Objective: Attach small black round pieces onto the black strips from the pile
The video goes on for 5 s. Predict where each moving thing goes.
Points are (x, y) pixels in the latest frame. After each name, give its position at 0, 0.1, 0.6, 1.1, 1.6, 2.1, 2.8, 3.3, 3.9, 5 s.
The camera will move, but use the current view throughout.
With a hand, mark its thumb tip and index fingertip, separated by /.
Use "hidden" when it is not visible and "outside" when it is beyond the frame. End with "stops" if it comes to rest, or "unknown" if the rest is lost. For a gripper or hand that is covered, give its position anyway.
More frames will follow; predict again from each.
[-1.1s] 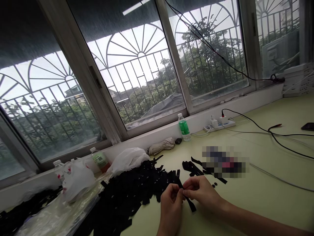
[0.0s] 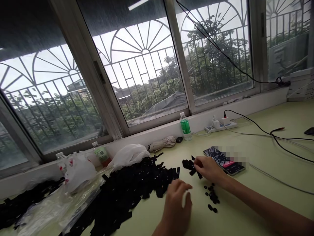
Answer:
black fabric strip: (198, 171) (194, 169) (192, 174) (192, 174) (192, 175) (190, 175) (184, 183) stops
small black round piece: (210, 207) (210, 207) hidden hidden hidden hidden hidden hidden (181, 188) hidden
left hand: (185, 194)/(192, 189) (199, 208)/(208, 201) (207, 212)/(215, 210) (211, 211)/(219, 201) (202, 203)/(209, 205) (193, 196)/(199, 198) (184, 185)/(180, 183) (180, 181)/(182, 181) (180, 181)/(180, 181) (187, 187)/(184, 187)
right hand: (196, 166)/(196, 169) (193, 166)/(193, 165) (190, 169)/(186, 164) (191, 169)/(185, 162) (191, 172)/(184, 163) (189, 175)/(181, 164) (187, 191)/(176, 177) (187, 192)/(176, 174) (186, 191)/(176, 173) (187, 190)/(174, 177)

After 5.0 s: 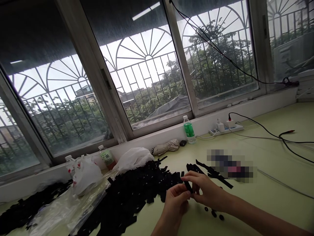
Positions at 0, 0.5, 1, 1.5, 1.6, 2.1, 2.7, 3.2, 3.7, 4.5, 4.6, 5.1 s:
black fabric strip: (188, 186) (188, 186) (186, 189) (186, 190) (186, 190) (186, 192) (187, 193) (188, 193) (187, 193) (170, 185) (166, 186) hidden
small black round piece: (206, 209) (206, 209) (206, 209) (197, 199) (195, 197) (187, 188) (188, 189) hidden hidden hidden hidden hidden
left hand: (192, 192)/(189, 192) (191, 190)/(188, 196) (187, 186)/(186, 190) (187, 187)/(186, 191) (187, 188)/(186, 190) (187, 191)/(186, 189) (188, 190)/(188, 190) (189, 189)/(189, 190) (188, 188)/(189, 191) (176, 181)/(176, 181) (171, 181)/(173, 179) (189, 195)/(194, 194)
right hand: (192, 195)/(178, 181) (195, 192)/(178, 180) (198, 196)/(191, 187) (210, 211)/(207, 212) (212, 210)/(207, 213) (189, 192)/(189, 187) (188, 190)/(188, 184) (187, 192)/(191, 192) (187, 193)/(190, 194) (199, 165)/(199, 168) (202, 167)/(199, 168) (198, 172)/(198, 177)

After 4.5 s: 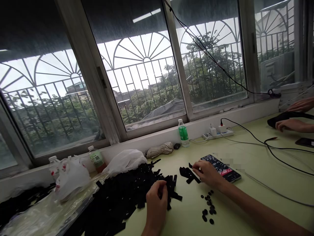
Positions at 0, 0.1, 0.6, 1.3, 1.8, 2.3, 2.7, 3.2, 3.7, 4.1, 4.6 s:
black fabric strip: hidden hidden (190, 170) (187, 173) (187, 169) (185, 171) (183, 180) (181, 184) (178, 185) (176, 188) (176, 191)
small black round piece: (204, 216) (204, 216) (204, 216) (204, 216) hidden hidden hidden (183, 189) hidden hidden hidden
left hand: (168, 185)/(169, 185) (164, 185)/(166, 183) (180, 199)/(186, 199) (196, 214)/(208, 215) (191, 208)/(196, 214) (184, 196)/(186, 196) (181, 195)/(187, 196) (180, 194)/(185, 195) (180, 190)/(176, 179) (177, 188)/(172, 179) (178, 191)/(173, 182)
right hand: (192, 169)/(192, 172) (194, 171)/(191, 172) (190, 176)/(190, 181) (189, 173)/(183, 171) (185, 169)/(183, 173) (183, 174)/(185, 178) (181, 182)/(184, 186) (181, 191)/(182, 192) (182, 189)/(178, 179) (181, 192)/(179, 192) (205, 216)/(204, 209)

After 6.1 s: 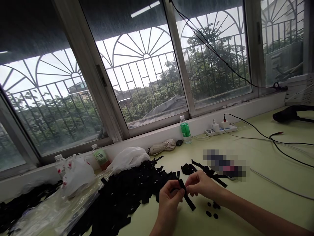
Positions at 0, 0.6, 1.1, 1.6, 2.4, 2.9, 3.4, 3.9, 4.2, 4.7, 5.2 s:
black fabric strip: (187, 195) (184, 189) (183, 190) (183, 190) (161, 184) hidden hidden hidden hidden hidden hidden
left hand: (185, 189)/(181, 186) (184, 187)/(182, 185) (184, 187)/(183, 190) (183, 186)/(182, 190) (165, 184)/(166, 177) (204, 217)/(214, 213) (202, 211)/(209, 213) (208, 206)/(215, 202) (212, 195)/(217, 196) (211, 196)/(215, 197) (189, 186)/(188, 185)
right hand: (190, 191)/(187, 191) (185, 190)/(183, 192) (184, 190)/(184, 193) (185, 190)/(185, 192) (198, 175)/(199, 179) (198, 174)/(198, 178) (194, 174)/(188, 168) (191, 170)/(187, 168) (193, 166)/(190, 162) (192, 167)/(190, 161) (191, 176)/(183, 161)

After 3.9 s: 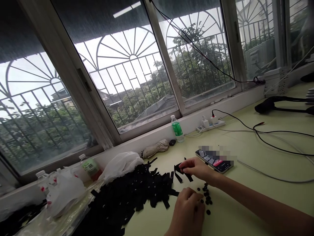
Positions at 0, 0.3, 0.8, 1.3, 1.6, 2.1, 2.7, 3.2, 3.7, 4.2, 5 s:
black fabric strip: (187, 174) (187, 171) (187, 171) (181, 170) (180, 182) (178, 189) (182, 195) (181, 196) (181, 198) (179, 195) (176, 192)
small black round piece: (202, 201) hidden hidden hidden (173, 181) hidden hidden hidden hidden hidden hidden
left hand: (200, 205)/(207, 200) (204, 193)/(209, 193) (204, 194)/(207, 195) (182, 187)/(180, 186) (174, 183)/(172, 180) (173, 192)/(179, 190) (175, 194)/(181, 196) (173, 191)/(179, 187) (172, 190)/(178, 188) (171, 190)/(173, 186) (169, 189)/(175, 186)
right hand: (183, 170)/(179, 168) (184, 167)/(181, 162) (183, 167)/(181, 162) (182, 177)/(174, 162) (180, 186)/(171, 172) (178, 191)/(169, 178) (183, 199)/(170, 185) (181, 196)/(170, 186) (180, 199)/(171, 191) (180, 200)/(170, 191) (203, 218)/(197, 209)

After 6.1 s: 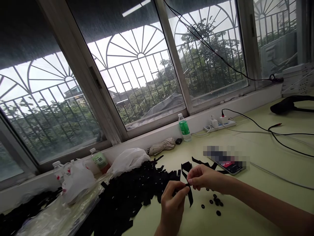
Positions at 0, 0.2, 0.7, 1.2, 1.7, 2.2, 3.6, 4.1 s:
small black round piece: (188, 184) (187, 180) (186, 178) (185, 177) hidden hidden hidden hidden
left hand: (185, 192)/(192, 191) (185, 192)/(191, 191) (183, 189)/(188, 187) (181, 188)/(186, 187) (181, 189)/(187, 190) (181, 184)/(185, 185) (186, 185)/(185, 184) (186, 183)/(185, 185)
right hand: (189, 183)/(189, 184) (190, 184)/(188, 182) (188, 187)/(187, 188) (186, 180)/(185, 182) (188, 183)/(186, 186) (185, 182)/(185, 182) (192, 169)/(196, 175) (185, 187)/(183, 192)

